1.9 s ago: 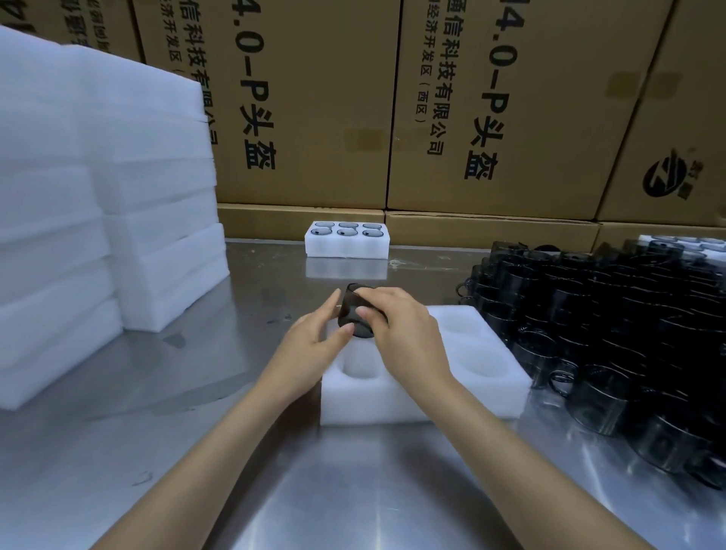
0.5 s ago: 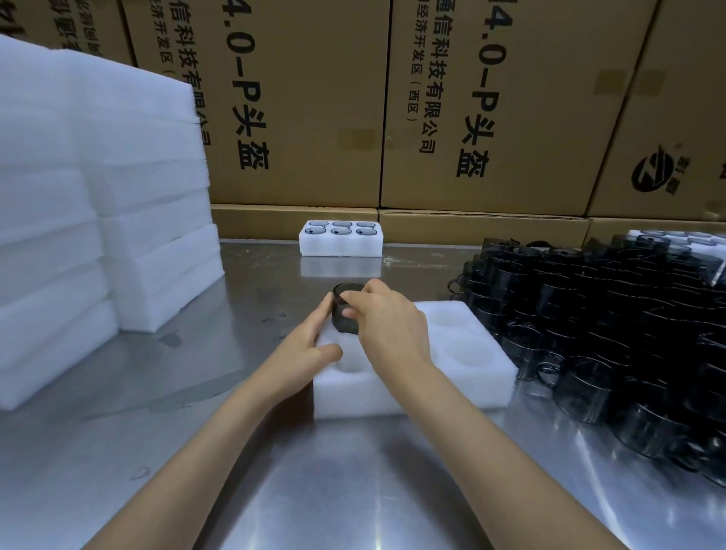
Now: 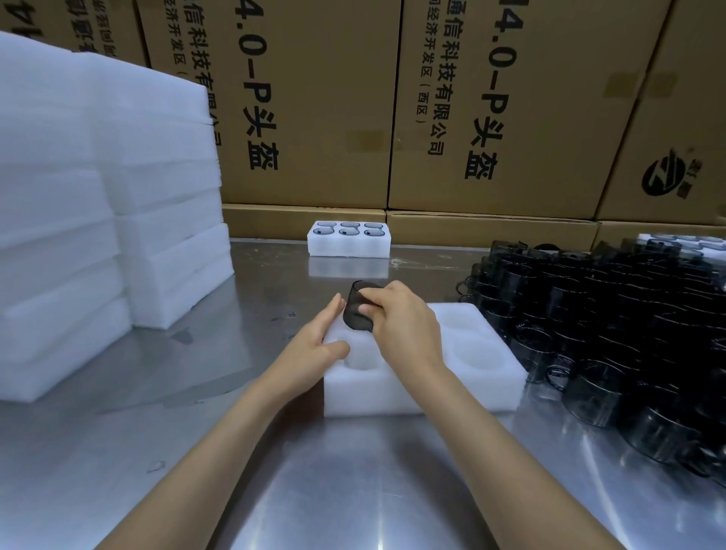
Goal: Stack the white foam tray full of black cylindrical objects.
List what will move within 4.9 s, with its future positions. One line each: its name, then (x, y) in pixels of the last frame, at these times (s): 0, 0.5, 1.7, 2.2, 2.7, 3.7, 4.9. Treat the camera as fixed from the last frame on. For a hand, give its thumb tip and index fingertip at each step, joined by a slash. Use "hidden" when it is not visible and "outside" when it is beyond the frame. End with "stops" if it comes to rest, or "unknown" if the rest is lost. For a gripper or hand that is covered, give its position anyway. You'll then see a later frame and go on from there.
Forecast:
smoky black glass mug: (362, 306) (375, 325) stops
left hand: (342, 349)/(342, 292) (348, 335)/(344, 276) unknown
right hand: (366, 298)/(354, 295) (387, 294)/(375, 262) unknown

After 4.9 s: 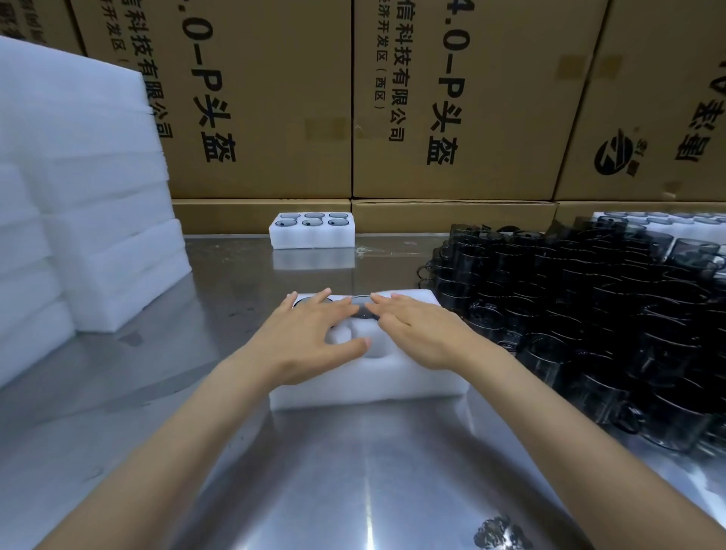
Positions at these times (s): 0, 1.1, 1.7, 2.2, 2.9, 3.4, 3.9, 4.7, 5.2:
smoky black glass mug: (364, 305) (342, 306) stops
smoky black glass mug: hidden (457, 250) (408, 286) (386, 293) (391, 299) (390, 303) stops
smoky black glass mug: hidden hidden hidden hidden hidden hidden (484, 329) (336, 291) (276, 336)
left hand: (364, 336)/(367, 305) (386, 372)/(334, 371) (377, 378)/(319, 377) (377, 375)/(323, 376) (390, 331)/(383, 308) (410, 347)/(397, 306) (387, 336)/(379, 328) (243, 300)/(268, 309) (264, 315)/(277, 299)
right hand: (383, 312)/(359, 298) (463, 249)/(462, 232) (395, 246)/(412, 273) (367, 278)/(396, 287) (424, 255)/(399, 256) (412, 305)/(386, 306) (461, 300)/(468, 300) (348, 299)/(345, 301) (295, 342)/(300, 337)

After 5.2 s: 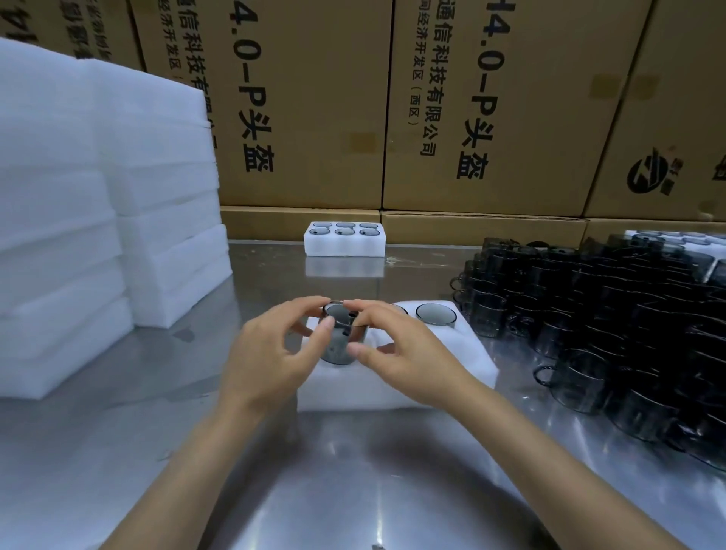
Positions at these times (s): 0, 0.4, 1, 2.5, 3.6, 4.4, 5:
smoky black glass mug: hidden hidden hidden hidden (533, 353) (396, 324) (394, 330)
left hand: (326, 317)/(334, 303) (307, 310)/(328, 324) (308, 309)/(327, 327) (364, 391)/(347, 340) (364, 374)/(354, 330) (364, 378)/(354, 338) (371, 375)/(350, 315)
right hand: (349, 344)/(353, 340) (351, 352)/(342, 349) (344, 341)/(343, 348) (464, 305)/(450, 278) (515, 341)/(528, 313) (370, 314)/(380, 294) (365, 328)/(380, 299)

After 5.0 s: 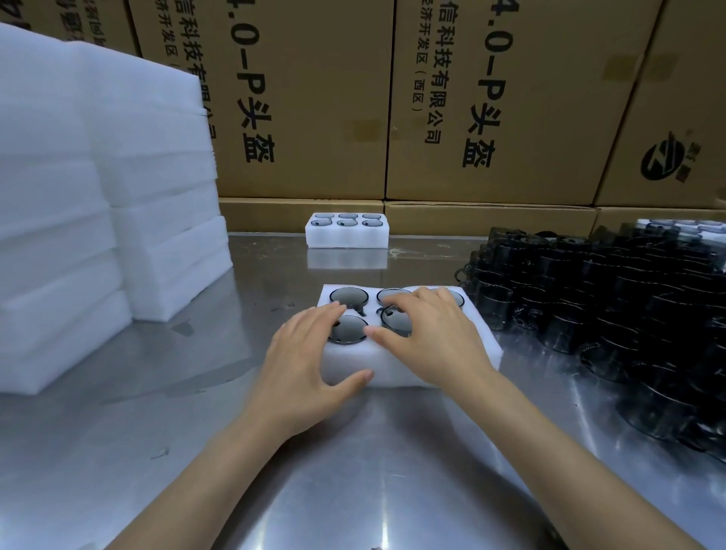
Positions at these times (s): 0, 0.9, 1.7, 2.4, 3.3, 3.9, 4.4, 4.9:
smoky black glass mug: hidden hidden (569, 353) (549, 350) (462, 318) (462, 329) stops
left hand: (371, 370)/(350, 308) (393, 389)/(390, 338) (395, 319)/(396, 318) (404, 349)/(401, 351) (413, 348)/(412, 343) (439, 356)/(436, 304) (456, 385)/(459, 332) (332, 318)/(294, 309)
right hand: (365, 322)/(381, 291) (396, 361)/(394, 309) (547, 336)/(571, 310) (546, 352)/(547, 324) (426, 318)/(456, 301) (479, 303)/(477, 265) (462, 342)/(443, 315) (464, 323)/(463, 327)

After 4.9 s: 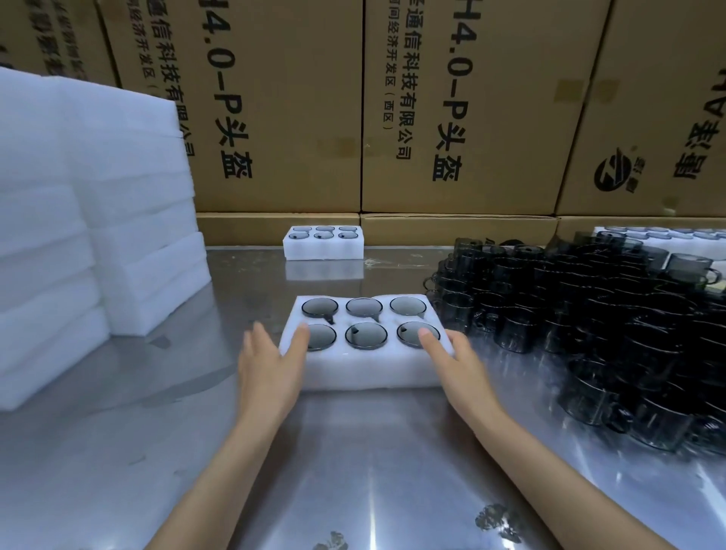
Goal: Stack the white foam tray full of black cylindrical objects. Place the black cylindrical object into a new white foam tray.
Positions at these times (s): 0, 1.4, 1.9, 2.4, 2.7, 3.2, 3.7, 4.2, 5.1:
white foam tray: (365, 341) (319, 218) (323, 221) stops
smoky black glass mug: (320, 307) (301, 206) stops
smoky black glass mug: (364, 307) (324, 204) stops
smoky black glass mug: (407, 305) (347, 202) (349, 208) stops
smoky black glass mug: (316, 337) (296, 211) stops
smoky black glass mug: (366, 335) (320, 209) (323, 213) stops
smoky black glass mug: (417, 333) (344, 207) (349, 212) stops
white foam tray: (23, 102) (23, 102) (23, 102) (23, 102) (23, 102) (23, 102) (23, 102) outside (294, 368)
left hand: (302, 327)/(267, 320) (276, 264)/(275, 256) (276, 257)/(279, 249) (274, 256)/(278, 248) (279, 264)/(283, 258) (286, 324)/(297, 321) (226, 288)/(225, 263) outside (343, 487)/(370, 432)
right hand: (421, 328)/(424, 332) (350, 204)/(358, 213) (342, 227)/(365, 222) (337, 245)/(371, 240) (365, 255)/(370, 250) (368, 315)/(356, 311) (375, 362)/(361, 360) (372, 365)/(359, 366) (430, 340)/(416, 348)

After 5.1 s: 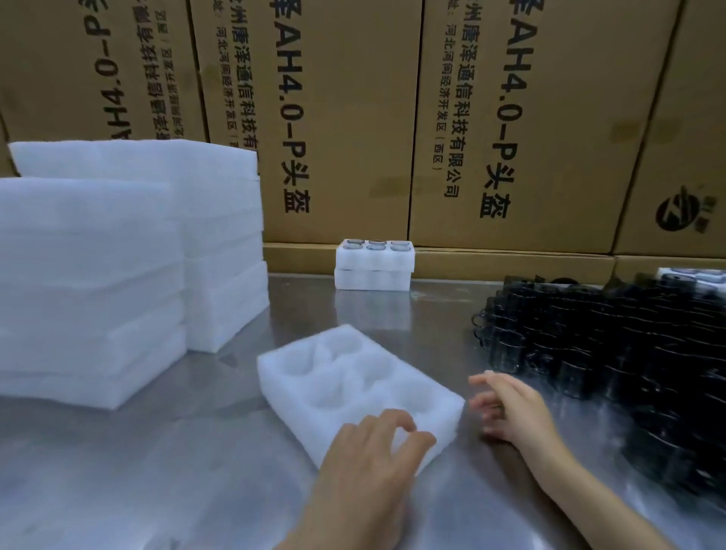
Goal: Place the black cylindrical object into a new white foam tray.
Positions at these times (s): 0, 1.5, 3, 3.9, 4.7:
white foam tray: (358, 394) (434, 408) (441, 405) stops
smoky black glass mug: hidden (567, 389) (377, 351) (374, 360) (378, 361)
left hand: (397, 516)/(426, 463) (356, 357)/(356, 344) (352, 350)/(357, 344) (345, 364)/(374, 349) (367, 375)/(361, 339)
right hand: (482, 377)/(468, 384) (543, 371)/(564, 355) (375, 341)/(382, 349) (388, 363)/(373, 346) (499, 347)/(497, 337)

